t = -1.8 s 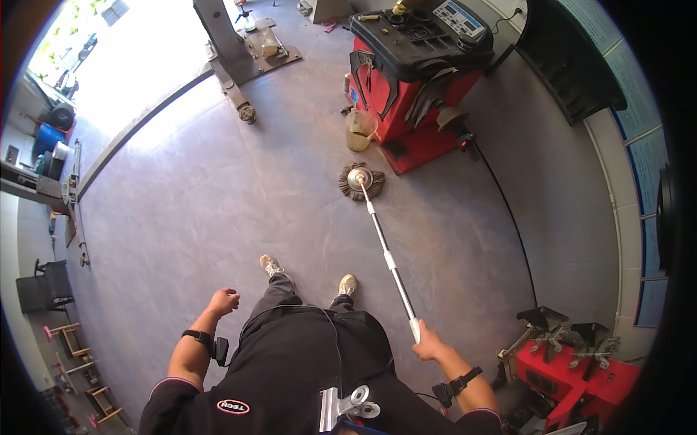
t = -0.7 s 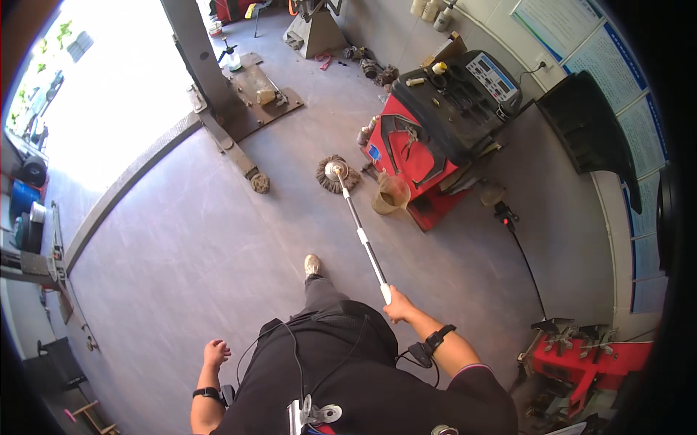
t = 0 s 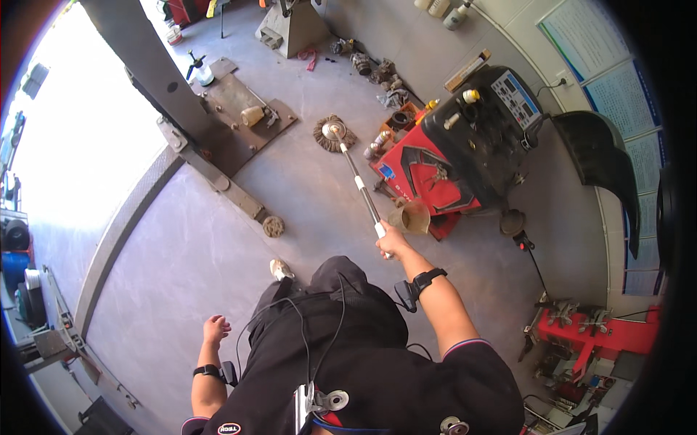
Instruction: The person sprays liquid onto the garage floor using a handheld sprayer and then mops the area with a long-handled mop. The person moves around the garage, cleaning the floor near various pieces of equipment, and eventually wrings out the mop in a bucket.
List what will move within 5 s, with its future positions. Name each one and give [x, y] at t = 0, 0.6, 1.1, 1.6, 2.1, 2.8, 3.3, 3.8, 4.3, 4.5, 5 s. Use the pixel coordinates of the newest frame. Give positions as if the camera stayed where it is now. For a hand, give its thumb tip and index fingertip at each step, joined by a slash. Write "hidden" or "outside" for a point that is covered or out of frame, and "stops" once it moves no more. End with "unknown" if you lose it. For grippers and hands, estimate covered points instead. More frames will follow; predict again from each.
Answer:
long-handled spin mop: [357, 178] [349, 87] [357, 82] [376, 157] [380, 112] [326, 114] [303, 100] [362, 72] [328, 108] [305, 118] [356, 83]
left hand: [222, 318]/[223, 316] [212, 305]/[212, 305] [195, 287]/[195, 288] [189, 260]/[190, 260] [187, 271]/[188, 273] [246, 166]/[250, 169] [223, 125]/[230, 111] [315, 84]/[313, 84] [253, 144]/[254, 134] [220, 154]/[223, 143] [312, 103]/[307, 101]
right hand: [379, 244]/[380, 220] [363, 130]/[362, 122] [377, 129]/[376, 118] [394, 247]/[398, 225] [386, 176]/[389, 161] [276, 155]/[274, 166] [292, 138]/[291, 143] [356, 145]/[353, 150] [345, 148]/[343, 153] [342, 162]/[339, 167] [366, 164]/[362, 170]

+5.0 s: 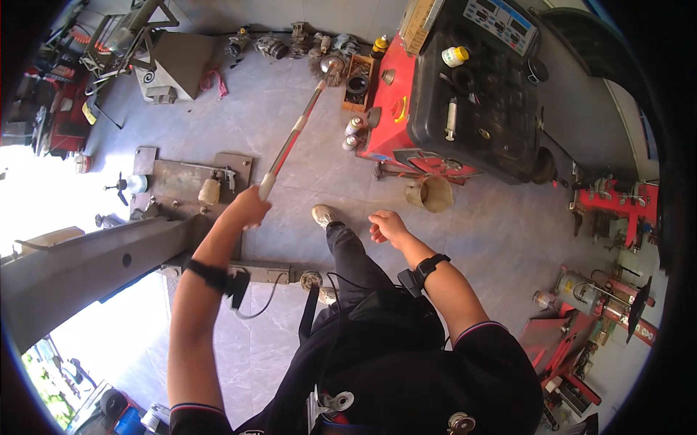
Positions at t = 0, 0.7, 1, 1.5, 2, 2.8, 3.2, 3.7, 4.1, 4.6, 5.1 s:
long-handled spin mop: [296, 130] [278, 247] [280, 228] [291, 212] [296, 271] [278, 159] [268, 248] [277, 314] [363, 308] [430, 317] [438, 297]
left hand: [269, 208]/[261, 201] [242, 362]/[232, 345] [247, 335]/[238, 320] [268, 321]/[257, 314] [299, 398]/[294, 396] [287, 248]/[282, 253] [271, 348]/[267, 351] [286, 392]/[281, 393] [389, 348]/[386, 350] [434, 358]/[428, 354] [432, 304]/[437, 283]
right hand: [371, 217]/[369, 221] [361, 234]/[360, 236] [373, 235]/[372, 237] [373, 227]/[371, 228] [352, 245]/[352, 246] [396, 211]/[395, 215] [390, 241]/[390, 243] [415, 310]/[414, 309] [416, 343]/[414, 336] [442, 347]/[439, 346] [481, 358]/[476, 354]

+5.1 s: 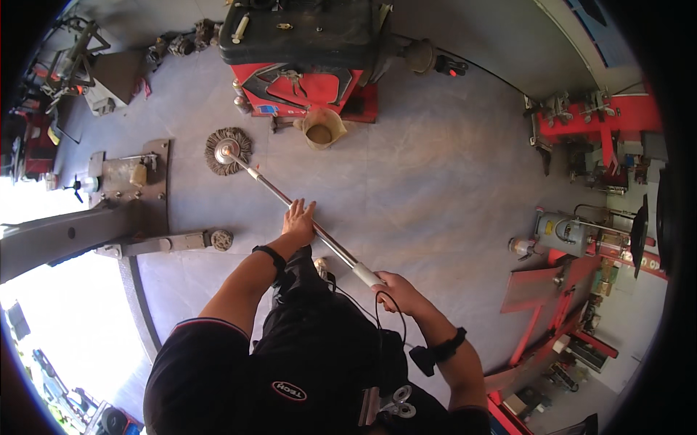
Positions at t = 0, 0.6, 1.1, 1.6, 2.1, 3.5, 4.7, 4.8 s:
long-handled spin mop: [296, 210] [374, 220] [401, 217] [361, 202] [321, 195] [437, 257] [244, 248] [245, 248]
translucent plastic measuring jug: [322, 128] [322, 128] [361, 124] [348, 124] stops
left hand: [312, 230]/[311, 203] [400, 269]/[414, 254] [426, 264]/[425, 260] [382, 238]/[381, 233] [356, 226]/[356, 219] [444, 283]/[450, 278] [240, 244]/[241, 239] [243, 246]/[244, 241]
right hand: [376, 287]/[371, 283] [467, 345]/[460, 340] [485, 336]/[494, 325] [446, 310]/[456, 297] [442, 281]/[446, 254] [490, 355]/[496, 343] [307, 278]/[302, 267] [311, 280]/[306, 268]

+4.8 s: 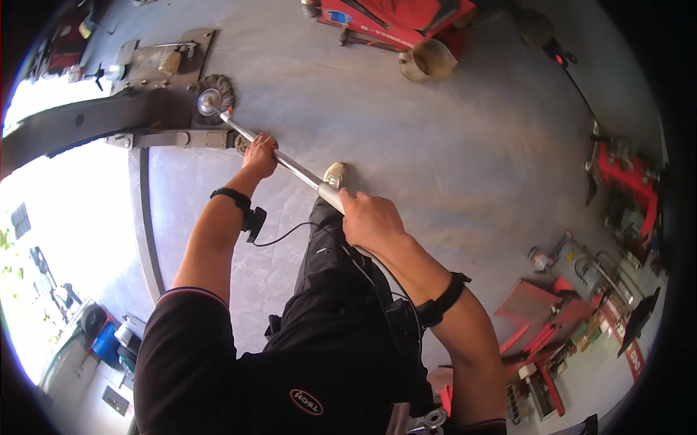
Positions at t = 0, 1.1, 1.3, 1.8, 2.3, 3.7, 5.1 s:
long-handled spin mop: [278, 154] [492, 300] [509, 306] [516, 321] [485, 324] [524, 386] [512, 415]
left hand: [274, 152]/[277, 147] [476, 303]/[479, 303] [490, 310]/[493, 311] [496, 327]/[497, 328] [483, 325]/[487, 323] [546, 395]/[544, 394] [523, 423]/[522, 421]
right hand: [355, 216]/[352, 199] [494, 380]/[499, 376] [504, 383]/[509, 378] [498, 390]/[503, 385] [481, 401]/[485, 397] [440, 407]/[438, 406] [452, 412]/[452, 411]

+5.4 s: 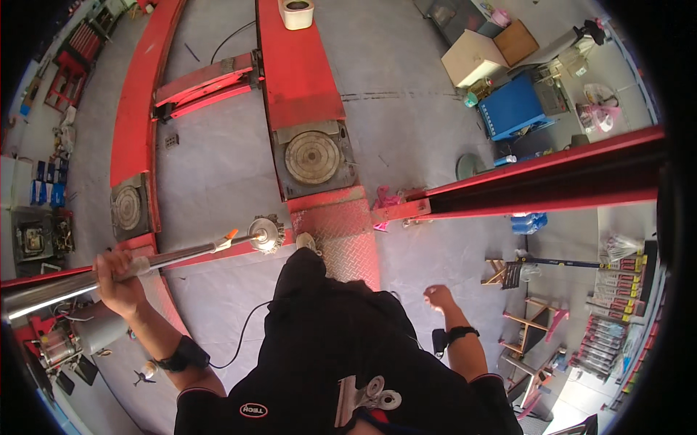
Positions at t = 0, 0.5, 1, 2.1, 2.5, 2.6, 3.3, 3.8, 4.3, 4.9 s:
long-handled spin mop: [169, 258] [169, 109] [190, 6] outside outside outside outside outside outside outside
left hand: [98, 258]/[111, 271] [100, 82]/[104, 101] outside outside unknown
right hand: [427, 291]/[427, 292] [420, 251]/[420, 251] [417, 161]/[418, 164] outside outside outside outside outside outside outside

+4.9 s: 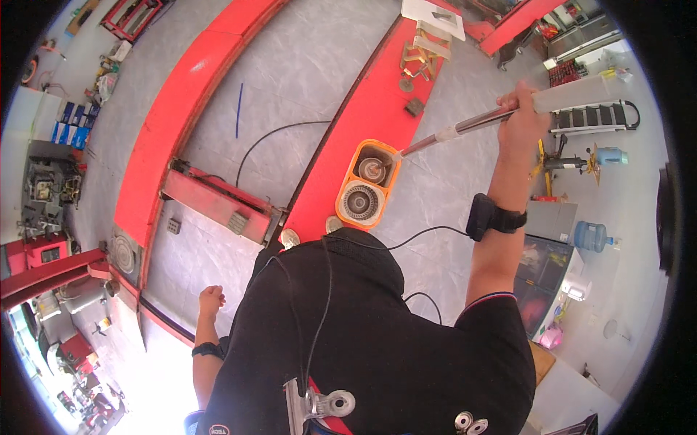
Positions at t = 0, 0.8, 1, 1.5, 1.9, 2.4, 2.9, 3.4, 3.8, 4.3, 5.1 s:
long-handled spin mop: [474, 123] [462, 123] [461, 120] [465, 122] [450, 126] [425, 140] [452, 128] [426, 145] [431, 139] [420, 140] [458, 132]
right hand: [521, 82]/[520, 95] [492, 87]/[491, 94] [495, 84]/[495, 90] [533, 61]/[534, 66] [516, 62]/[516, 70] [459, 103]/[459, 111] [550, 73]/[530, 77] [486, 117]/[474, 123] [484, 95]/[476, 102] [486, 101]/[474, 108] [549, 59]/[538, 57]

